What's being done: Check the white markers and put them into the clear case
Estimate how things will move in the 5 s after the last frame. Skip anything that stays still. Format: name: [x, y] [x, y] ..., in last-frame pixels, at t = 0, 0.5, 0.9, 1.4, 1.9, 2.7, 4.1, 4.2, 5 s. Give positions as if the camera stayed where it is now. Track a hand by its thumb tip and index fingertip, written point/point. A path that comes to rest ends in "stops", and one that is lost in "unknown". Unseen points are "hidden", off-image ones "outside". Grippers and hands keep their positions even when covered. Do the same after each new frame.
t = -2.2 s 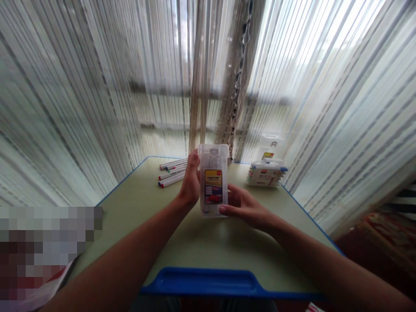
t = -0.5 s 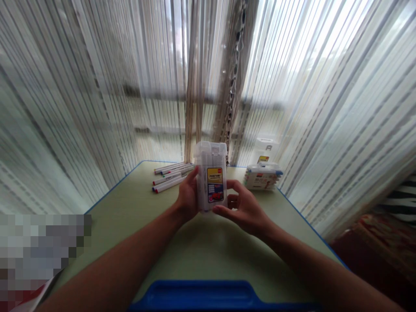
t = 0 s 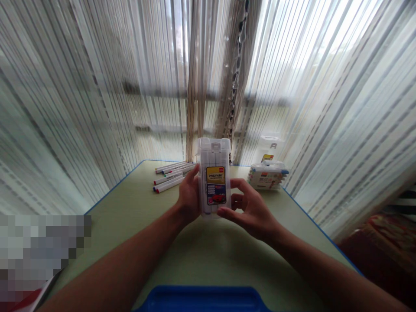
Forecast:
clear case filled with markers: [214, 177] [213, 177] [213, 176] [213, 177] [214, 178] [213, 177] [229, 170] [230, 170] [234, 170]
left hand: [200, 165]/[226, 170] [198, 165]/[225, 167] [198, 165]/[225, 167] [199, 165]/[226, 168] [199, 165]/[227, 167] [199, 165]/[222, 166] [227, 177]/[222, 166] [230, 179]/[222, 167] [221, 169]/[230, 168]
right hand: [218, 213]/[222, 189] [220, 213]/[222, 188] [220, 212]/[222, 187] [221, 212]/[222, 188] [221, 212]/[222, 187] [218, 209]/[220, 186] [227, 199]/[226, 178] [221, 204]/[225, 179] [227, 208]/[224, 190]

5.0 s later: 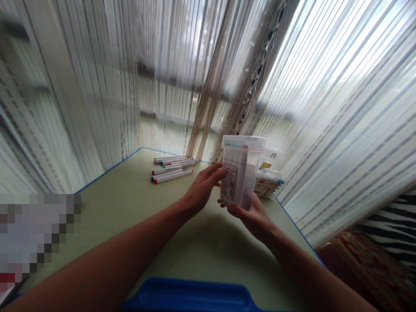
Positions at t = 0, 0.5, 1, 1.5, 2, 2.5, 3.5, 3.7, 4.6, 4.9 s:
clear case filled with markers: [240, 172] [234, 176] [235, 176] [234, 175] [233, 175] stops
left hand: [229, 169]/[236, 170] [221, 164]/[233, 176] [224, 166]/[233, 175] [226, 168]/[231, 174] [226, 166]/[228, 172] [225, 166]/[224, 170] [230, 170]/[223, 173] [231, 170]/[221, 174] [225, 164]/[235, 171] [224, 165]/[234, 170]
right hand: [228, 207]/[226, 190] [234, 216]/[221, 193] [234, 215]/[218, 191] [233, 210]/[226, 193] [229, 206]/[225, 191] [219, 208]/[226, 182] [217, 208]/[229, 179] [218, 208]/[229, 180] [225, 214]/[224, 182] [225, 214]/[224, 184]

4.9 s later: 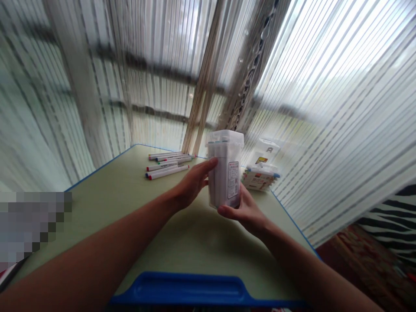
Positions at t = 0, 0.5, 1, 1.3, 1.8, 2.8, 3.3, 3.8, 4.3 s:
clear case filled with markers: [226, 170] [223, 169] [223, 170] [222, 169] [221, 168] [217, 168] [225, 167] [229, 169] [231, 172]
left hand: [218, 158]/[229, 164] [216, 158]/[229, 164] [214, 157]/[228, 163] [213, 157]/[227, 164] [214, 157]/[227, 165] [215, 159]/[220, 164] [225, 168]/[219, 164] [224, 168]/[225, 169] [228, 173]/[230, 171]
right hand: [219, 208]/[219, 178] [216, 209]/[218, 176] [213, 209]/[219, 178] [213, 209]/[218, 180] [213, 206]/[219, 180] [216, 199]/[224, 175] [231, 189]/[229, 169] [241, 184]/[228, 170] [246, 182]/[223, 173]

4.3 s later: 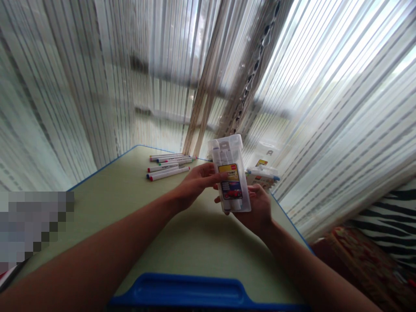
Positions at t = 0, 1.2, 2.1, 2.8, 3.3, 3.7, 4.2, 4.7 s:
left hand: [229, 175]/[230, 174] [228, 175]/[221, 169] [226, 178]/[227, 169] [227, 182]/[225, 170] [229, 185]/[227, 171] [229, 190]/[227, 171] [229, 199]/[227, 170] [227, 199]/[227, 172]
right hand: [246, 185]/[224, 175] [234, 183]/[224, 178] [230, 187]/[226, 179] [228, 191]/[227, 178] [228, 192]/[226, 177] stops

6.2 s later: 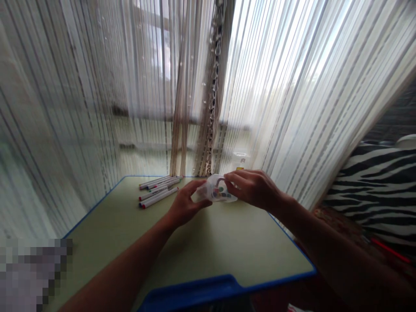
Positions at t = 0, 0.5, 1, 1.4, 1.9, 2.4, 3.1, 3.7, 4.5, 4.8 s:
clear case filled with markers: [218, 189] [208, 181] [217, 185] [215, 183] [202, 187] [212, 191] [213, 190] [211, 187] [222, 152] [230, 141]
left hand: [213, 203]/[209, 184] [207, 193]/[199, 175] [213, 200]/[207, 182] [214, 199]/[208, 182] [201, 179]/[201, 185] [205, 183]/[209, 190] [205, 182]/[209, 189] [206, 184]/[206, 186] [224, 154]/[212, 134] [231, 142]/[224, 124]
right hand: [226, 183]/[225, 185] [225, 188]/[215, 184] [227, 177]/[222, 176] [228, 177]/[216, 166] [213, 198]/[207, 186] [220, 187]/[213, 189] [221, 187]/[214, 190] [217, 194]/[212, 187] [227, 146]/[223, 133] [235, 134]/[230, 123]

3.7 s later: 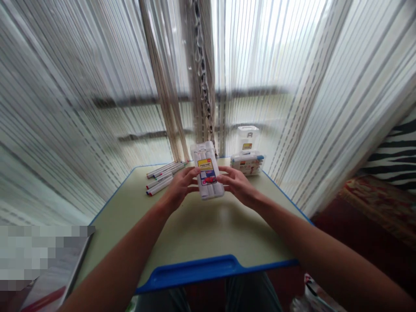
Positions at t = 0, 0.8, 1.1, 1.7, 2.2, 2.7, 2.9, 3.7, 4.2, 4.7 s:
clear case filled with markers: [207, 171] [213, 127] [224, 111] [228, 135] [229, 143] stops
empty clear case with yellow label: [247, 143] [247, 143] [247, 143] [247, 143] [247, 143] [247, 143] [246, 143] [259, 107] [218, 177] [202, 188]
left hand: [202, 168]/[205, 170] [217, 132]/[203, 109] [227, 115]/[218, 93] [227, 138]/[225, 123] [228, 145]/[225, 131] [229, 146]/[223, 126] [230, 150]/[221, 129] [214, 136]/[203, 117] [220, 175]/[220, 165] [210, 186]/[207, 176]
right hand: [215, 178]/[211, 170] [220, 121]/[216, 106] [230, 103]/[225, 91] [232, 134]/[228, 123] [234, 141]/[230, 131] [234, 141]/[229, 128] [242, 142]/[233, 125] [259, 103]/[250, 82] [221, 144]/[218, 141] [210, 168]/[207, 158]

